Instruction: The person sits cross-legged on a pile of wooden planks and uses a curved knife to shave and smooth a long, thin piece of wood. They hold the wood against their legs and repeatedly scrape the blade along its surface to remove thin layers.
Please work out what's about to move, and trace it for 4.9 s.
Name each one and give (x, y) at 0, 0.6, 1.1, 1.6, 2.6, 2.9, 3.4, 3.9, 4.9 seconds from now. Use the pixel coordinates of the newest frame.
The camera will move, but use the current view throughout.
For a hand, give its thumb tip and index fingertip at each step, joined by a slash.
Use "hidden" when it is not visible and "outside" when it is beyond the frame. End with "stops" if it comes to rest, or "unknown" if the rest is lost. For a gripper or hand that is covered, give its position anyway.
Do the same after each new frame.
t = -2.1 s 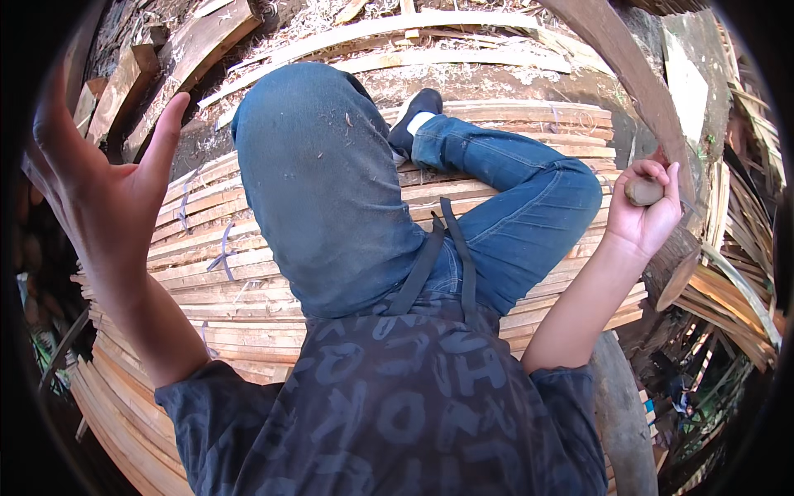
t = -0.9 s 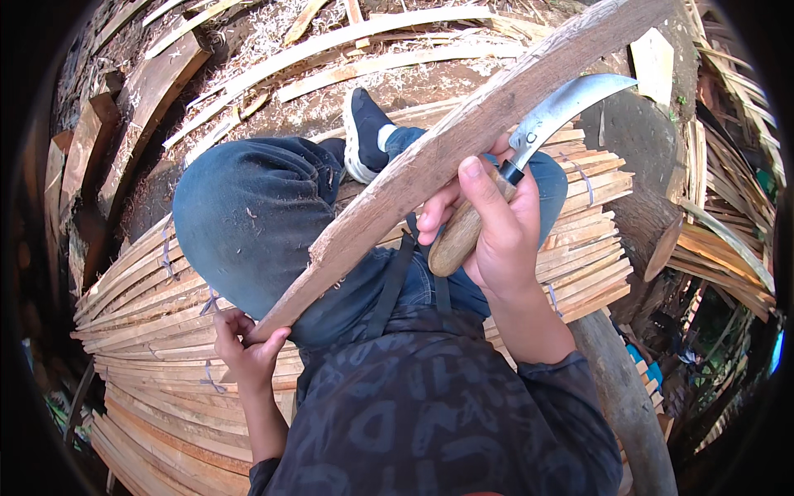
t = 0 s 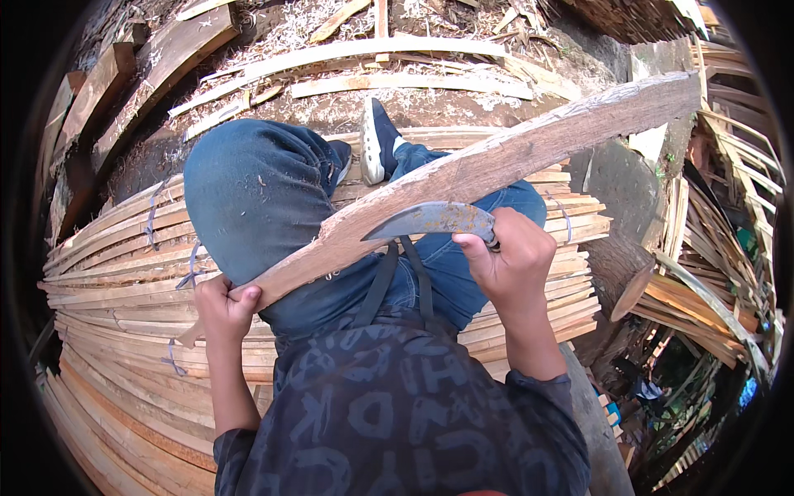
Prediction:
long thin wooden slat: (416, 195) (388, 172) (381, 177) (393, 180) (419, 184) (428, 187) (433, 184) (410, 173) (411, 181)
curved knife with wooden handle: (457, 219) (458, 174) (485, 151) (478, 166) (555, 194) (551, 196) (546, 193) (507, 162) (638, 129)
left hand: (262, 286)/(233, 297) (273, 271)/(242, 292) (282, 264)/(249, 288) (278, 268)/(245, 291) (276, 272)/(239, 292) stops
right hand: (442, 233)/(491, 240) (446, 189)/(497, 195) (468, 167)/(523, 176) (464, 188)/(490, 192) (547, 213)/(523, 216) (559, 212)/(525, 244) (554, 205)/(521, 229) (494, 173)/(520, 179) (638, 141)/(609, 164)

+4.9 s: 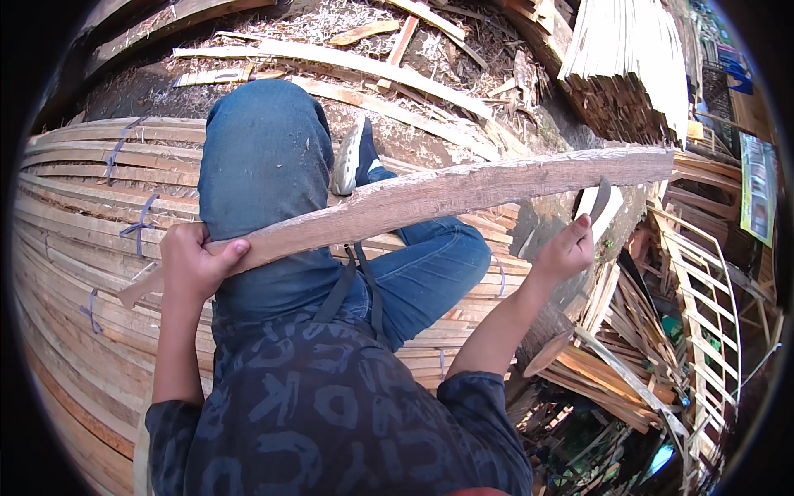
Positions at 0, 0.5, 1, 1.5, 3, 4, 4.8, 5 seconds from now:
long thin wooden slat: (399, 203) (410, 214) (403, 216) (402, 219) (369, 225) (376, 223) (378, 220) (376, 213)
curved knife with wooden handle: (595, 211) (521, 225) (548, 226) (481, 223) (424, 244) (464, 220) (454, 211) (548, 175)
left hand: (250, 244)/(198, 257) (247, 248)/(193, 259) (250, 251)/(199, 259) (259, 288)/(194, 272) (233, 291)/(211, 304) (244, 289)/(220, 305) stops
right hand: (593, 220)/(563, 233) (512, 227)/(505, 231) (548, 225)/(523, 238) (469, 228)/(475, 239) (407, 256)/(443, 272) (447, 229)/(460, 247) (444, 222)/(458, 236) (540, 184)/(531, 211)

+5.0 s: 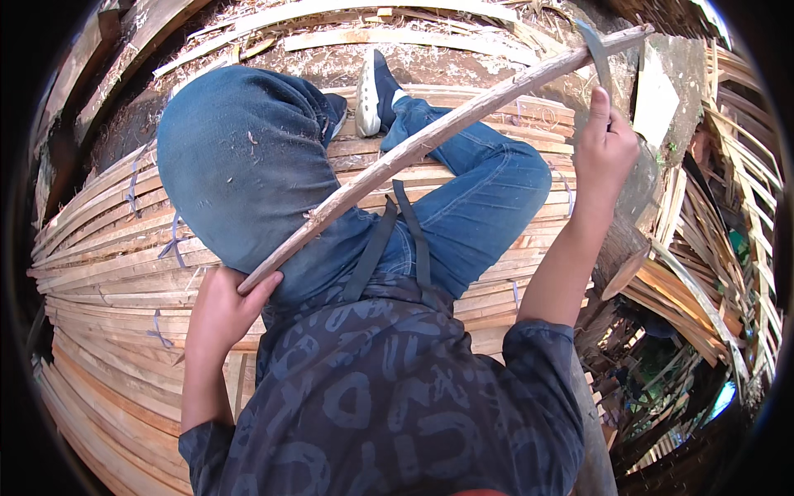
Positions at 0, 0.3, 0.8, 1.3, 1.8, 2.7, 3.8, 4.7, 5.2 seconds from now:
long thin wooden slat: (403, 154) (410, 163) (422, 189) (392, 132) (396, 149) (384, 170) (371, 176) (377, 189) (372, 183)
curved knife with wooden handle: (603, 77) (561, 126) (639, 137) (507, 115) (603, 120) (539, 91) (517, 104) (550, 178) (494, 213)
left hand: (275, 276)/(254, 293) (279, 272)/(254, 294) (272, 269)/(250, 292) (278, 264)/(254, 292) (280, 264)/(253, 294) (289, 269)/(256, 291) (286, 272)/(253, 294) (286, 275)/(259, 273) (284, 274)/(257, 280)
right hand: (595, 89)/(591, 124) (554, 142)/(562, 171) (626, 139)/(613, 171) (500, 133)/(531, 158) (598, 130)/(584, 160) (530, 104)/(543, 136) (506, 113)/(538, 136) (528, 199)/(529, 199) (482, 237)/(491, 222)

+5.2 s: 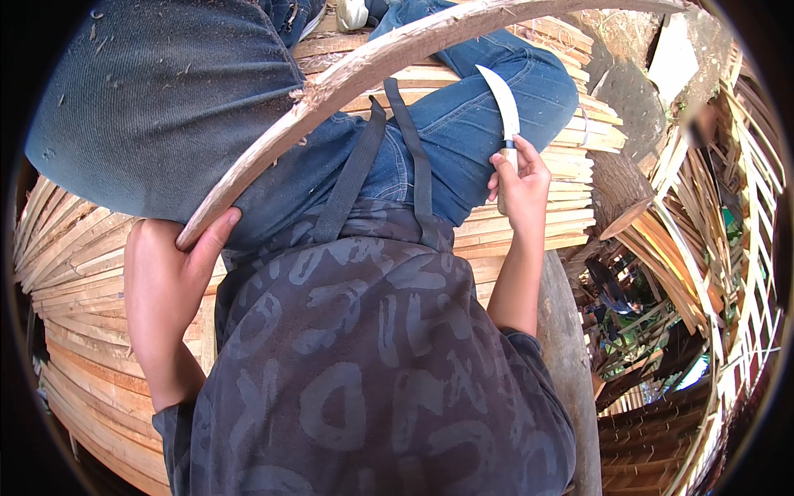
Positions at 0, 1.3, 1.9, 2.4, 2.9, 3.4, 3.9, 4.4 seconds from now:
long thin wooden slat: (354, 76) (371, 80) (370, 85) (370, 85) (367, 93) (367, 100) (365, 86) (367, 83)
curved knife with wooden handle: (510, 126) (583, 71) (554, 61) (563, 49) (605, 51) (565, 78) (567, 69) (587, 72)
right hand: (495, 154)/(505, 136) (578, 111)/(605, 85) (568, 121)/(574, 96) (564, 99)/(576, 72) (605, 91)/(612, 70) (564, 135)/(584, 110) (563, 125)/(571, 104) (584, 117)/(595, 101)

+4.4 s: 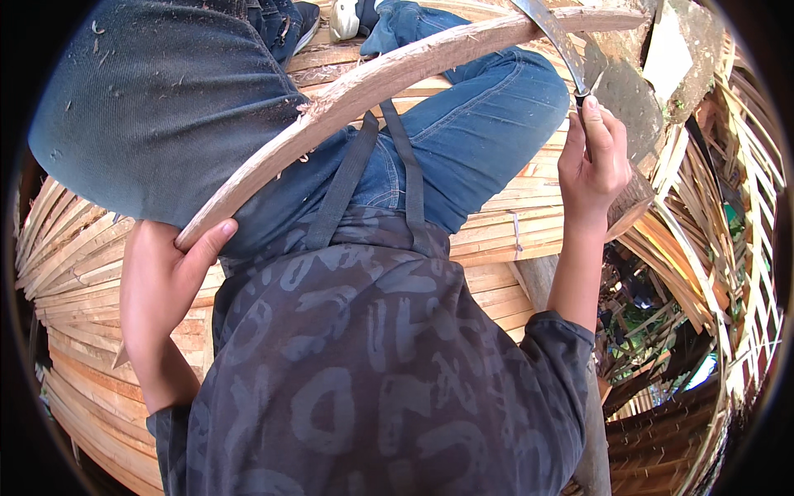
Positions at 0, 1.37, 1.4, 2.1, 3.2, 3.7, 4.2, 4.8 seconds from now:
long thin wooden slat: (357, 91) (356, 94) (358, 94) (355, 95) (346, 84) (348, 82) (348, 91) (335, 83)
curved knife with wooden handle: (573, 68) (649, 105) (645, 104) (582, 66) (504, 49) (543, 52) (538, 49) (516, 31)
left hand: (228, 223)/(205, 229) (222, 230)/(208, 228) (222, 230)/(207, 228) (224, 229)/(208, 229) (228, 225)/(212, 242) (225, 223)/(211, 236) (225, 226)/(208, 234) (214, 232)/(198, 250)
right hand: (573, 114)/(582, 96) (629, 113)/(616, 129) (625, 113)/(612, 125) (572, 87)/(567, 118) (491, 81)/(523, 108) (526, 70)/(539, 99) (521, 66)/(535, 87) (498, 59)/(513, 73)

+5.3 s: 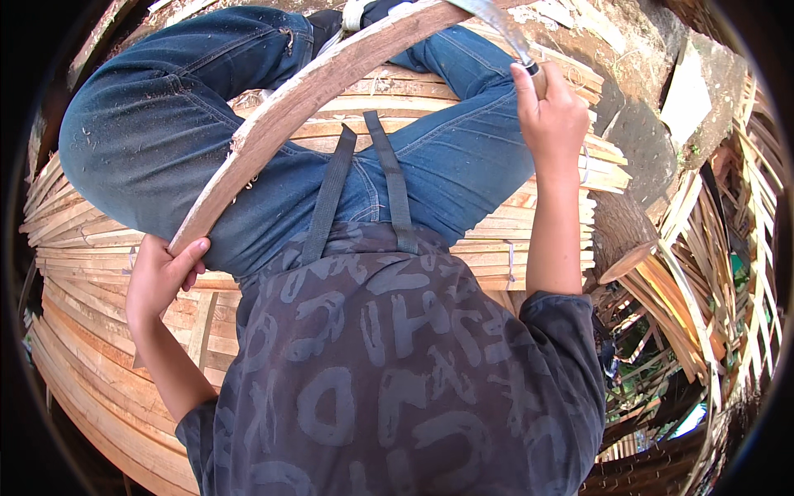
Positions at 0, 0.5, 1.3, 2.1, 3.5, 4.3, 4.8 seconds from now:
long thin wooden slat: (300, 97) (268, 61) (306, 86) (241, 63) (326, 78) stops
curved knife with wooden handle: (515, 40) (523, 52) (535, 4) (458, 66) (373, 145) (520, 80) (461, 90)
left hand: (205, 241)/(196, 256) (201, 181)/(197, 195) (208, 185)/(197, 199) (192, 167)/(183, 190) (163, 141)/(166, 164) stops
right hand: (520, 61)/(540, 76) (508, 73)/(515, 100) (530, 36)/(563, 65) (449, 90)/(452, 107) (389, 163)/(392, 154) (516, 109)/(480, 98) (463, 117)/(431, 110)

